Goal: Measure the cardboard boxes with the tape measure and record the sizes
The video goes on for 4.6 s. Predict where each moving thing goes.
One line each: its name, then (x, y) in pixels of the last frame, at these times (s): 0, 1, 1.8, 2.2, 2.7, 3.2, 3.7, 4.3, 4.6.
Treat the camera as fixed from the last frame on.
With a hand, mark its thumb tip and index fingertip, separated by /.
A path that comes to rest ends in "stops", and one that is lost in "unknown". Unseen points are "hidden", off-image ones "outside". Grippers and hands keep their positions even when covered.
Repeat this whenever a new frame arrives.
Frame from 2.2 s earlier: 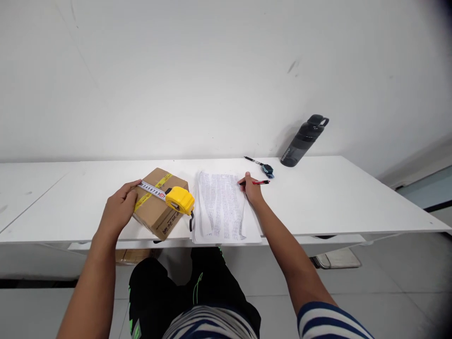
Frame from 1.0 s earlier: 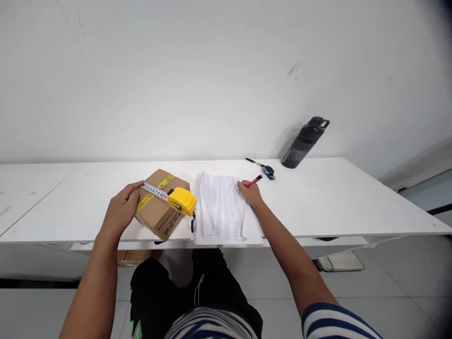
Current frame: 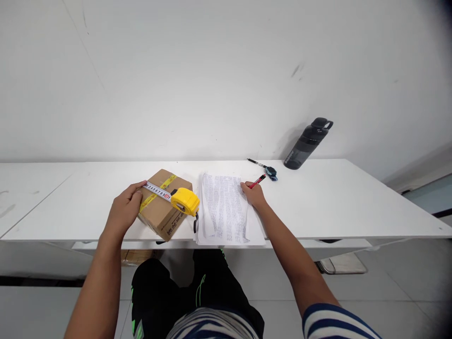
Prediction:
small cardboard box with yellow tape: (165, 205) (161, 215) (158, 221) (159, 220) (159, 220) (160, 216) (161, 209) (148, 224) (141, 229)
yellow tape measure: (186, 201) (186, 201) (186, 201) (181, 204) (184, 205) (189, 208) (190, 209) (207, 203) (178, 194)
red pen: (257, 182) (244, 193) (231, 190) stops
left hand: (139, 192)/(146, 183) (136, 198)/(145, 188) (133, 200)/(143, 190) (144, 189)/(145, 195) (147, 193)/(143, 188) (151, 185)/(146, 192) (145, 184)/(146, 191) (112, 221)/(117, 210) (99, 219)/(110, 212)
right hand: (242, 184)/(248, 191) (242, 187)/(242, 183) unknown

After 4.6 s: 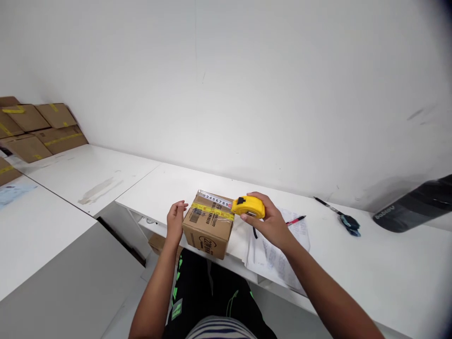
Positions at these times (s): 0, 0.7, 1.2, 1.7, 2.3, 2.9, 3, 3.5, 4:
small cardboard box with yellow tape: (208, 224) (214, 233) (215, 227) (216, 225) (221, 230) (214, 234) (211, 233) (214, 222) (215, 218)
yellow tape measure: (249, 207) (206, 200) (234, 210) (255, 214) (216, 194) (213, 200) (222, 210) (248, 228) (237, 218)
left hand: (182, 205)/(185, 202) (202, 218)/(194, 202) (202, 219)/(197, 204) (201, 218)/(196, 204) (187, 209)/(189, 196) (201, 213)/(197, 207) (202, 213)/(197, 207) (202, 207)/(199, 199) (202, 206)/(200, 201)
right hand: (243, 216)/(246, 197) (202, 206)/(200, 187) (232, 220)/(225, 202) (250, 223)/(246, 202) (211, 198)/(213, 181) (211, 205)/(211, 192) (219, 214)/(218, 200) (241, 233)/(243, 214) (231, 222)/(233, 202)

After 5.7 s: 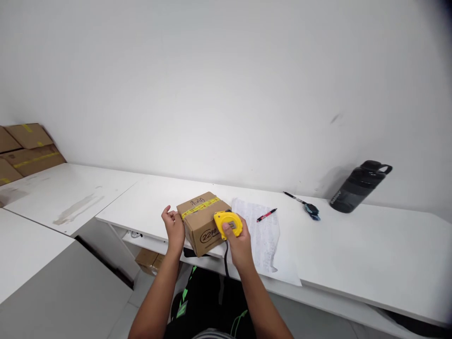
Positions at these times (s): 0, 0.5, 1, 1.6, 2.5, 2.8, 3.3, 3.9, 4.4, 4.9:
small cardboard box with yellow tape: (203, 223) (196, 220) (199, 223) (200, 216) (200, 215) (200, 222) (195, 204) stops
yellow tape measure: (228, 224) (196, 199) (180, 197) (228, 199) (222, 200) (190, 197) (202, 197) (252, 293) (269, 215) (258, 215)
left hand: (176, 211)/(170, 206) (184, 205)/(178, 199) (184, 206)/(183, 200) (183, 205)/(182, 198) (183, 204)/(181, 197) (183, 205)/(182, 198) (184, 205)/(175, 195) (258, 297)/(256, 282) (266, 217)/(276, 212) (251, 217)/(259, 211)
right hand: (224, 223)/(230, 214) (191, 207)/(195, 190) (181, 205)/(175, 195) (228, 207)/(224, 198) (221, 207)/(218, 197) (189, 205)/(188, 194) (197, 207)/(200, 192) (261, 330)/(262, 303) outside/(320, 337) (298, 218)/(294, 211)

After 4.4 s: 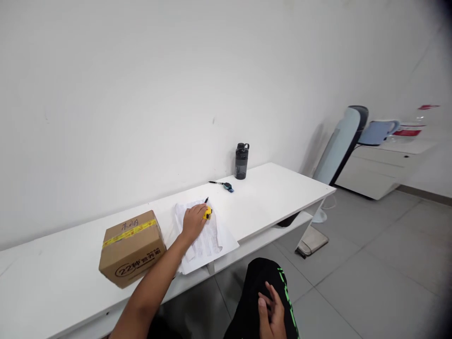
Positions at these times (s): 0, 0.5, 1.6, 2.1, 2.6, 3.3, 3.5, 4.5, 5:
yellow tape measure: (206, 213) (199, 218) stops
red pen: (206, 201) (206, 201) (220, 202) (221, 202) (222, 201) (222, 201) (222, 201) (223, 203) (210, 213)
left hand: (205, 216)/(210, 208) (195, 222)/(199, 214) (193, 221)/(198, 212) (193, 220)/(197, 210) (193, 220)/(197, 211) (193, 220)/(198, 212) (193, 220)/(197, 213) (194, 221)/(192, 215) (194, 222)/(196, 215)
right hand: (262, 297)/(269, 284) (225, 204)/(220, 200) (210, 205)/(215, 211) (210, 205)/(215, 211) (211, 204)/(216, 211) (212, 204)/(217, 210) (211, 205)/(216, 210) (211, 203)/(216, 210) (215, 206)/(209, 203)

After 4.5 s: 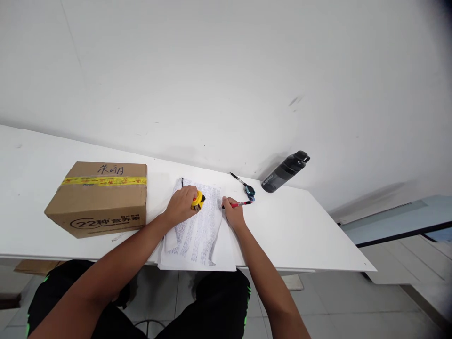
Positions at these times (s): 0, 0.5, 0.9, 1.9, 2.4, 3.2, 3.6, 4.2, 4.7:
small cardboard box with yellow tape: (100, 198) (100, 198) (100, 198) (100, 198) (119, 220) (124, 229) (122, 224) (125, 217) (124, 217)
yellow tape measure: (198, 200) (200, 202) (200, 200) (167, 228) (193, 175) (73, 191) (130, 203) (169, 215) (163, 215)
red pen: (237, 204) (214, 205) (211, 209) stops
left hand: (194, 206)/(196, 199) (193, 208)/(200, 201) (198, 205)/(201, 196) (102, 250)/(62, 201) (85, 218)/(88, 204) (84, 214)/(80, 194) (85, 211)/(84, 192) stops
right hand: (224, 198)/(224, 208) (224, 201)/(219, 194) (212, 203)/(213, 188) (151, 264)/(149, 209) (179, 194)/(180, 172) (66, 211)/(78, 197) (117, 222)/(125, 205) (157, 233)/(163, 212) (148, 234)/(157, 207)

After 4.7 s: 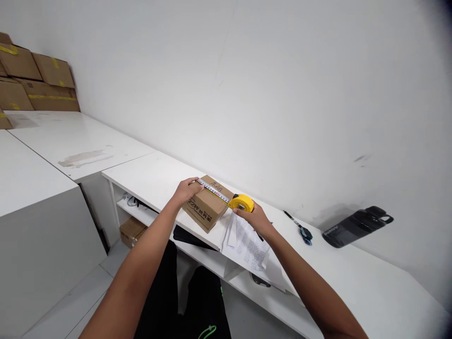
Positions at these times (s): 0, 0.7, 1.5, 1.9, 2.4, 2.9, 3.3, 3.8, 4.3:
small cardboard box with yellow tape: (208, 203) (208, 203) (209, 203) (207, 205) (205, 203) (206, 202) (207, 205) (195, 202) (201, 209)
yellow tape measure: (242, 203) (228, 194) (216, 170) (215, 169) (216, 186) (221, 199) (209, 173) (207, 172) (193, 174)
left hand: (205, 186)/(199, 179) (204, 185)/(199, 178) (193, 190)/(185, 180) (200, 181)/(198, 174) (198, 183)/(195, 177) (196, 182)/(196, 177) (196, 183)/(198, 180) (173, 188)/(167, 182) (194, 188)/(187, 176)
right hand: (234, 208)/(236, 200) (220, 199)/(226, 197) (209, 174)/(217, 171) (211, 172)/(215, 165) (213, 189)/(216, 180) (216, 200)/(221, 189) (205, 175)/(210, 167) (206, 175)/(208, 163) (192, 179)/(188, 166)

